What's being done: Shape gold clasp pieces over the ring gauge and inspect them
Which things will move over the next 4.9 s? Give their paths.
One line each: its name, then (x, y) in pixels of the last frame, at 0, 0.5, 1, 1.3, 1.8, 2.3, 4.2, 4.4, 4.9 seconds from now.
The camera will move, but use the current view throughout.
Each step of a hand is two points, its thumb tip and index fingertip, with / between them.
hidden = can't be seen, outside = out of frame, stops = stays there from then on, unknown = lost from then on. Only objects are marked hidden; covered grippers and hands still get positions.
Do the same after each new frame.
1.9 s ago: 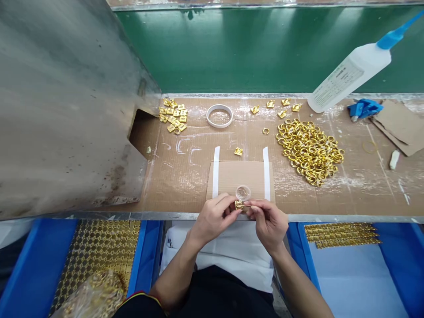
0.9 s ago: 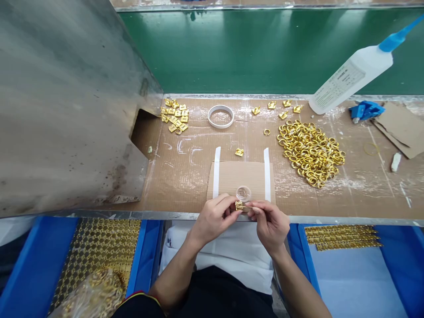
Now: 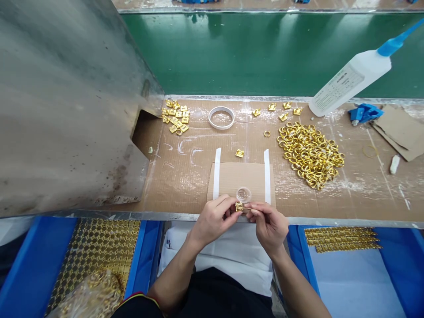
gold square clasp base: (239, 207) (239, 207) (239, 207) (239, 207) (235, 211) (208, 277) outside outside (193, 310)
thin applicator stick: (248, 208) (249, 208) (249, 208) (249, 208) (249, 198) hidden hidden hidden hidden
left hand: (240, 210)/(242, 207) (240, 211)/(242, 206) (240, 210)/(242, 206) (240, 211)/(242, 205) (236, 216)/(241, 206) (214, 298)/(216, 262) outside outside/(39, 314) outside/(197, 279)
right hand: (254, 208)/(248, 208) (256, 207)/(250, 208) (254, 207)/(249, 208) (256, 207)/(251, 208) (257, 199)/(260, 190) (207, 286)/(217, 281) outside unknown

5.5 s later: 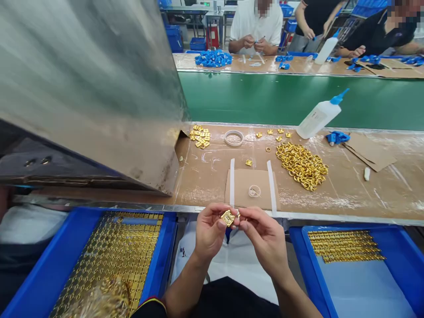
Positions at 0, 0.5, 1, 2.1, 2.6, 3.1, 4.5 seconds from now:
gold square clasp base: (227, 218) (216, 216) (213, 217) (217, 214) (210, 217) (200, 218) (191, 224)
gold ring: (238, 216) (229, 213) (217, 216) hidden (214, 215) (202, 214) (195, 221)
left hand: (224, 222)/(227, 210) (215, 222)/(217, 210) (215, 224)/(216, 211) (215, 223)/(218, 213) (205, 226)/(216, 217) (189, 220)/(206, 221) (183, 217)/(197, 228)
right hand: (239, 222)/(235, 213) (232, 211)/(223, 209) (221, 216)/(214, 216) unknown

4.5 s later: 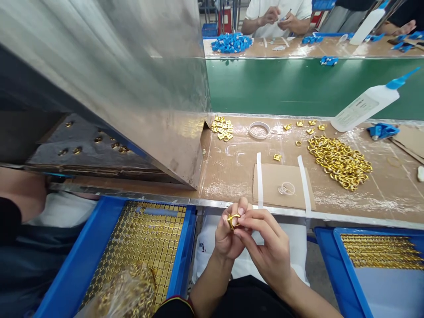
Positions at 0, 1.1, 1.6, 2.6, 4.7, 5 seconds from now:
gold square clasp base: (231, 223) (224, 223) (226, 221) (230, 223) (195, 226) (198, 226)
gold ring: (235, 219) (228, 222) (230, 219) (235, 220) (199, 223) (201, 222)
left hand: (226, 215)/(232, 226) (220, 217)/(227, 228) (222, 213)/(229, 226) (227, 215)/(231, 226) (190, 217)/(202, 221) (191, 224)/(202, 228)

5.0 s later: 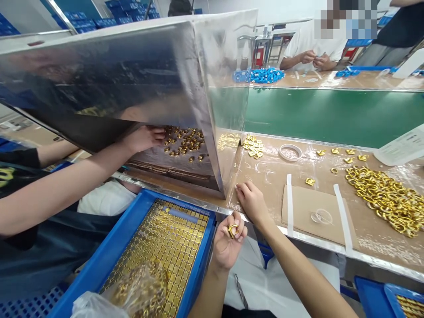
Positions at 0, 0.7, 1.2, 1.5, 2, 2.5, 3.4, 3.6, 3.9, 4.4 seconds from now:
gold square clasp base: (231, 232) (240, 229) (265, 240) (265, 230) (275, 247) (281, 265) (328, 282) outside outside outside
gold ring: (234, 230) (244, 226) (270, 238) (269, 228) (278, 240) (282, 255) (328, 272) outside outside outside
left hand: (228, 228)/(232, 236) (238, 223)/(240, 234) (265, 232)/(262, 245) (271, 223)/(267, 236) (283, 249)/(277, 250) (286, 267)/(281, 263) (320, 282)/(314, 269) (305, 264)/(306, 262) (310, 269)/(315, 275) (337, 278)/(340, 286)
right hand: (237, 188)/(234, 192) (260, 236)/(257, 248) (272, 252)/(267, 257) (274, 246)/(267, 247) (280, 253)/(273, 242) (287, 272)/(283, 258) (341, 296)/(335, 280) outside outside outside

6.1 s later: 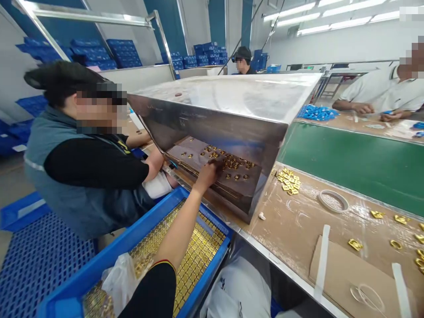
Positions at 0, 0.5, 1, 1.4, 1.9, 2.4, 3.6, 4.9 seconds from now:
gold square clasp base: hidden hidden hidden hidden (236, 262) outside (353, 310) (352, 301)
left hand: (219, 171)/(223, 168) (196, 205)/(196, 209) (218, 236)/(215, 230) (217, 230)/(215, 229) (238, 262)/(239, 256) outside outside/(358, 312) (356, 305)/(360, 302)

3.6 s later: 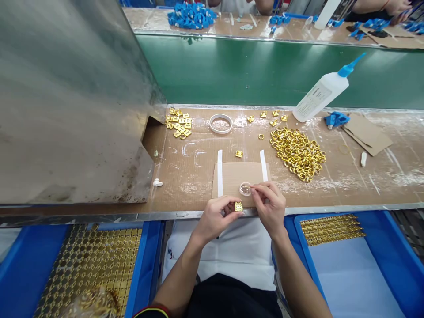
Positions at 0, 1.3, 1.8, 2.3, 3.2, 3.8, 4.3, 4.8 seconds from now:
thin applicator stick: (252, 187) (255, 187) (250, 197) (249, 198) stops
left hand: (244, 211)/(242, 204) (240, 201)/(243, 196) stops
right hand: (253, 188)/(248, 189) (263, 184)/(259, 187) (260, 196)/(256, 197) (256, 198)/(252, 197) (253, 201)/(249, 199) stops

